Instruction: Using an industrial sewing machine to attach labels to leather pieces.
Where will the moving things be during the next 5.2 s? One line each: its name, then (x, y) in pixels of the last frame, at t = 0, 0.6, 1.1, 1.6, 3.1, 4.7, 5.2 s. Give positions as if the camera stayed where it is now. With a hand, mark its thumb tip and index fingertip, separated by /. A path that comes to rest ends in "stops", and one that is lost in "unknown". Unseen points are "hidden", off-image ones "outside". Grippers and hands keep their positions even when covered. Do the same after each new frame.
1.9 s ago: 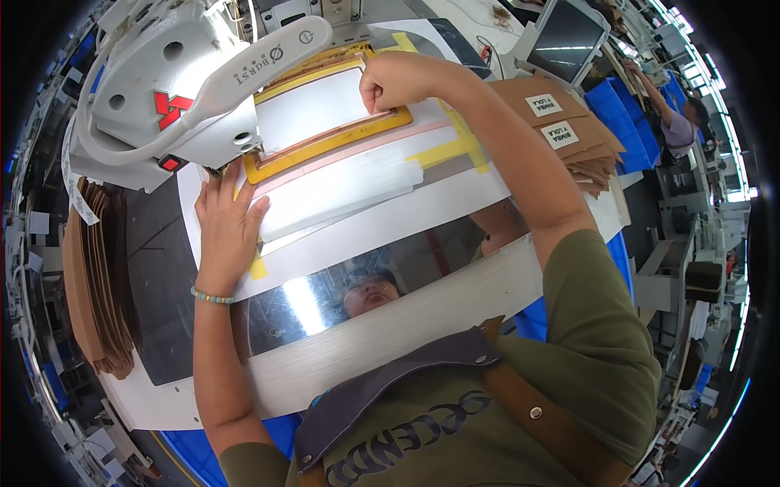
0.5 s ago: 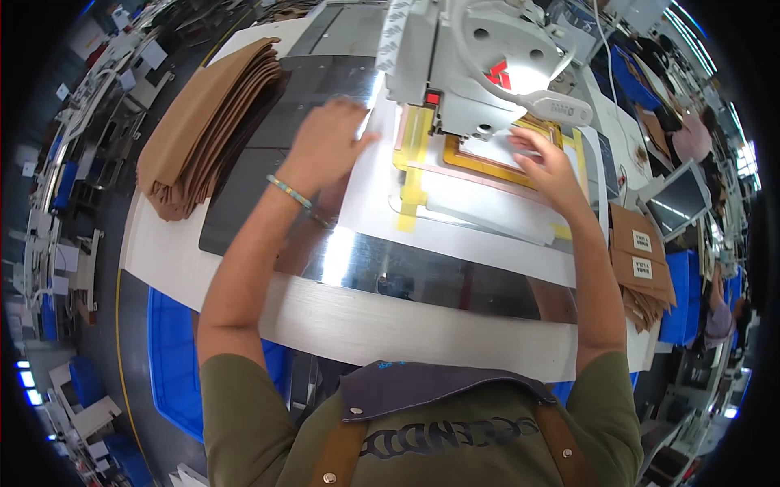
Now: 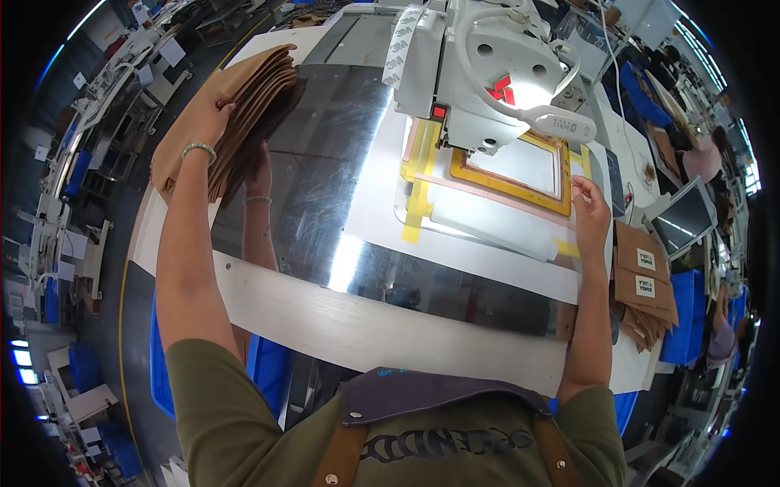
large brown leather panel: (201, 112) (278, 118) (339, 174) (410, 156) (530, 176) (518, 171) (523, 172)
left hand: (243, 100)/(241, 97) (283, 158)/(286, 151) (269, 243)/(274, 229) (304, 190)/(315, 174) (422, 193)/(438, 163) (421, 195)/(430, 166) unknown
right hand: (582, 193)/(579, 184) (563, 201)/(559, 189) (422, 211)/(417, 205) (489, 213)/(488, 210) (570, 252)/(589, 229) (574, 254)/(586, 229) (640, 258)/(645, 242)

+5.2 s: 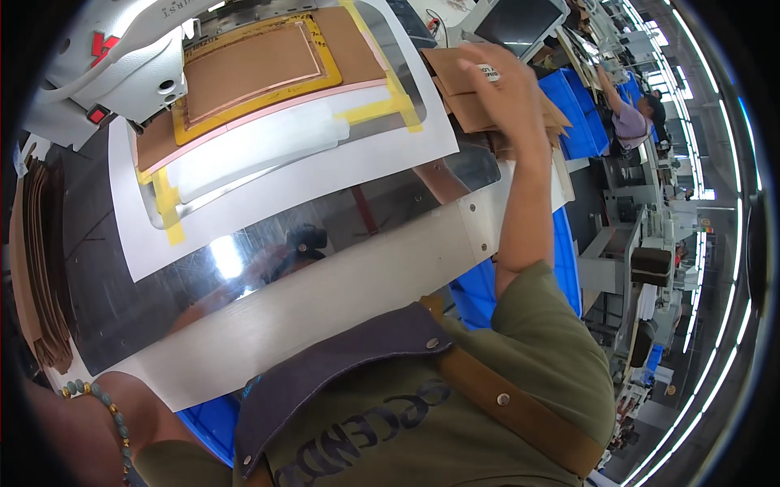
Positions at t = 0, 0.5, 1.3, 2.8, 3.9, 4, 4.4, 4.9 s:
large brown leather panel: (253, 75) (253, 75) (247, 83) (259, 73) (250, 71) (254, 68) (257, 68) (250, 105)
small brown leather piece with white label: (478, 69) (478, 71) (269, 38) (256, 72) (248, 70) (252, 67) (258, 65) (251, 103)
right hand: (462, 68)/(458, 48) (501, 79)/(488, 62) (279, 23)/(274, 21) (214, 114)/(190, 129) (207, 107)/(188, 118) (209, 102)/(189, 112) (219, 103)/(198, 114) (221, 99)/(198, 106)

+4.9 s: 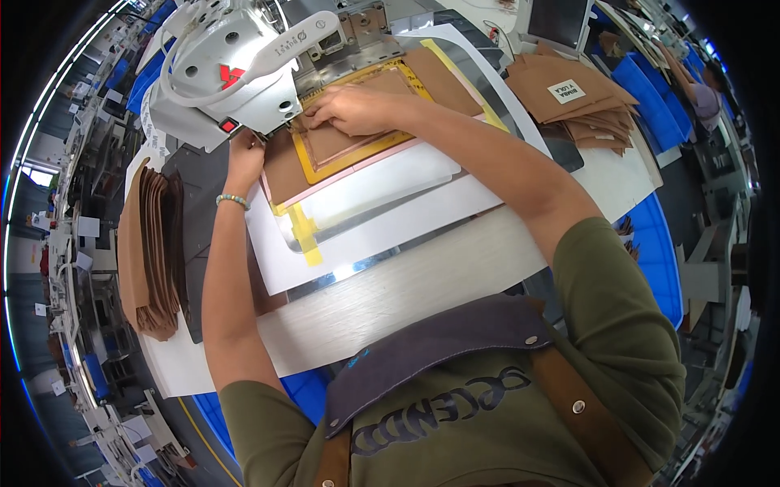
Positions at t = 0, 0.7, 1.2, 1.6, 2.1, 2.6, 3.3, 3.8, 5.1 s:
large brown leather panel: (360, 124) (376, 136) (375, 136) (369, 135) (354, 142) (331, 152) (295, 171) (281, 180) (276, 166)
small brown leather piece with white label: (360, 122) (377, 136) (376, 139) (374, 138) (362, 142) (342, 150) (303, 167) (288, 174) (281, 163)
left hand: (260, 134)/(262, 125) (305, 173)/(310, 161) (345, 173)/(347, 141) (350, 170)/(345, 140) (348, 168)/(343, 139) (351, 166)/(347, 139) (327, 165)/(324, 141) (301, 174)/(300, 153) (318, 196)/(322, 165)
right hand: (334, 119)/(314, 125) (411, 97)/(395, 93) (429, 111)/(408, 101) (428, 111)/(407, 102) (414, 111)/(395, 102) (384, 122)/(369, 115) (346, 141)/(333, 132) (369, 138)/(359, 131) (385, 129)/(377, 126)

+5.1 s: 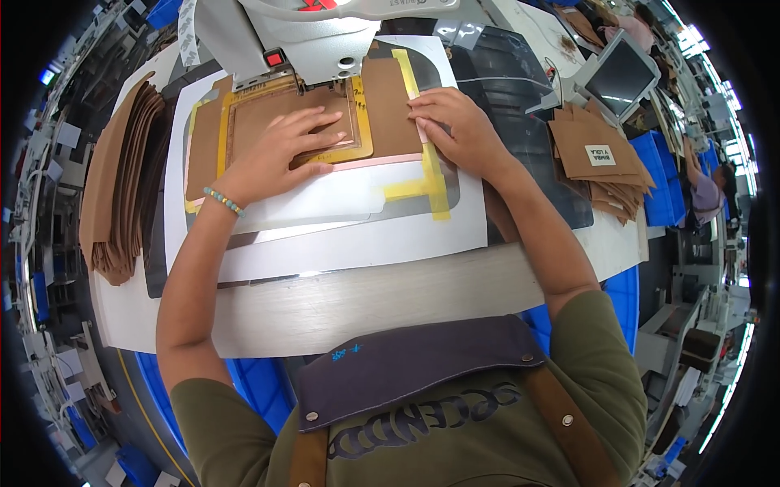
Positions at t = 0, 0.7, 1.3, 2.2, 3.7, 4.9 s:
large brown leather panel: (292, 124) (292, 98) (298, 91) (359, 80) (231, 153) (227, 379)
small brown leather piece with white label: (292, 122) (286, 99) (287, 96) (287, 96) (235, 152) (236, 378)
left hand: (328, 171)/(342, 139) (323, 129)/(330, 102) (214, 122)/(215, 103) (260, 120)/(261, 94) (151, 199)/(161, 190) (242, 422)/(227, 415)

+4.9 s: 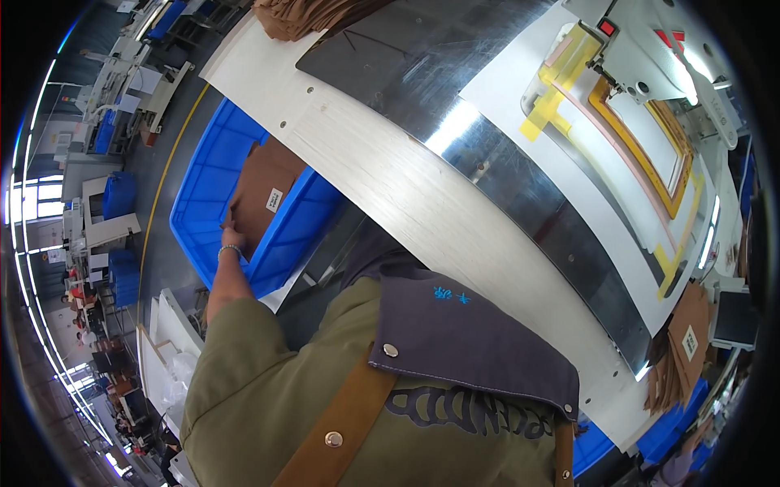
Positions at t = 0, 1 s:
left hand: (237, 234)/(232, 218) (295, 1)/outside

